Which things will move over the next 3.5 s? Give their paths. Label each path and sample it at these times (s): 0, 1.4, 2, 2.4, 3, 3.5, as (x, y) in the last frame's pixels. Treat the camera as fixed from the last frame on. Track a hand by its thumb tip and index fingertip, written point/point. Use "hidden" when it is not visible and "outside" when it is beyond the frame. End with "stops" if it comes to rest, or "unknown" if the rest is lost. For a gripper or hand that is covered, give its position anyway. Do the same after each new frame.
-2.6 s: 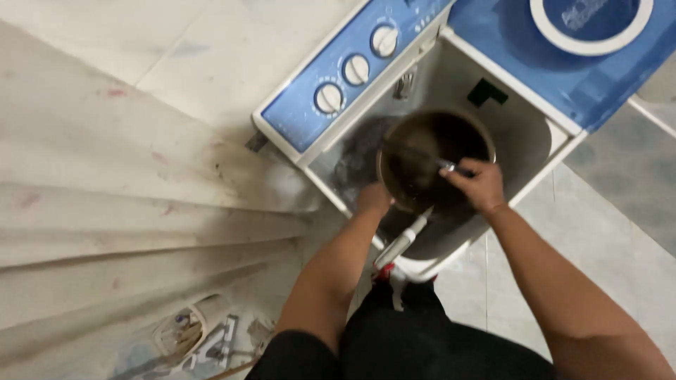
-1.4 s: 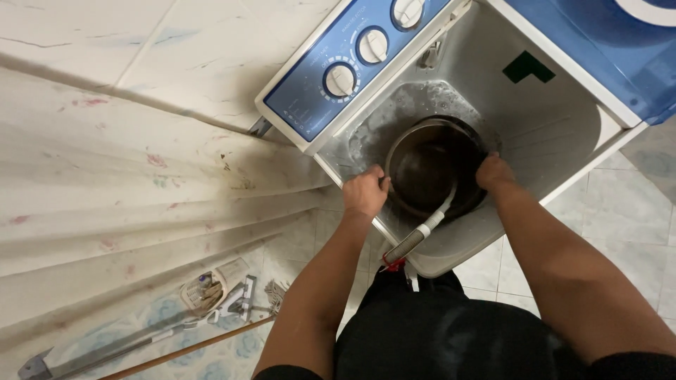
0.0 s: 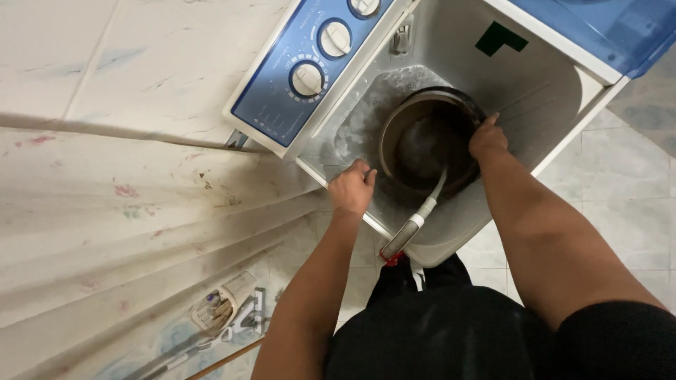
dark round metal pot: (433, 142) (445, 122) (443, 123) (437, 132) (427, 151) (420, 157)
right hand: (478, 140)/(497, 117) (444, 159)/(445, 150) (434, 182)/(430, 168) (441, 193)/(442, 183) (447, 204)/(455, 198) (444, 194)/(448, 193)

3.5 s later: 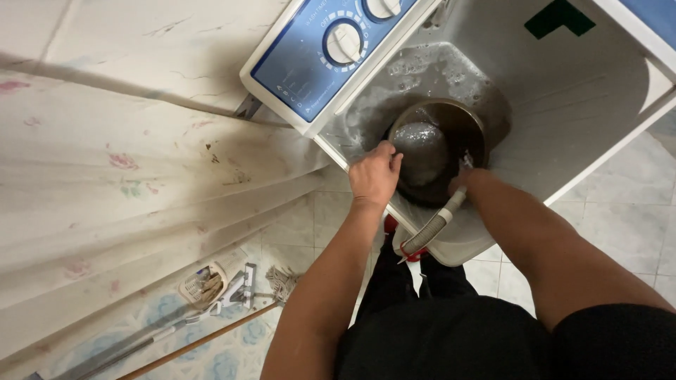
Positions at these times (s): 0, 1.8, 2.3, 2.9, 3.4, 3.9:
dark round metal pot: (437, 148) (430, 143) (429, 147) (441, 157) (431, 145) (424, 143)
left hand: (400, 158)/(390, 154) (397, 161)/(388, 158) (396, 166)/(388, 162) (396, 165)/(388, 162) (398, 145)/(392, 139) (398, 116)/(403, 95)
right hand: (459, 189)/(462, 188) (461, 148)/(459, 146) (477, 152)/(475, 144) (513, 140)/(529, 123) (558, 156)/(564, 135) (577, 154)/(567, 129)

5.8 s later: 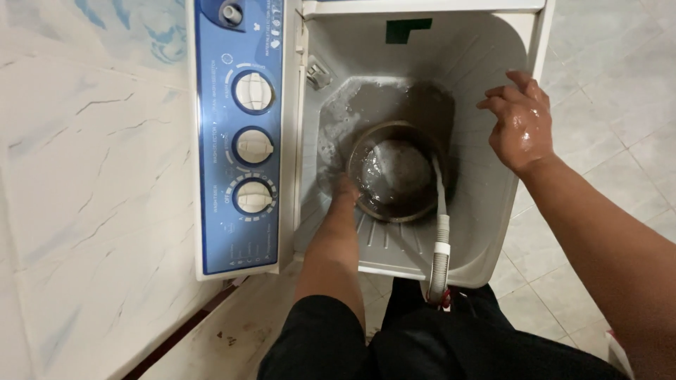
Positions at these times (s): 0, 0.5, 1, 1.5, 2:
dark round metal pot: (396, 171) (396, 172) (395, 188) stops
left hand: (355, 189)/(344, 177) (363, 189)/(345, 178) (382, 217)/(371, 178) (371, 229)/(368, 202) (374, 287)/(358, 245)
right hand: (510, 117)/(482, 107) (510, 122)/(481, 106) (476, 136)/(478, 110) (428, 180)/(447, 144) (488, 220)/(472, 200)

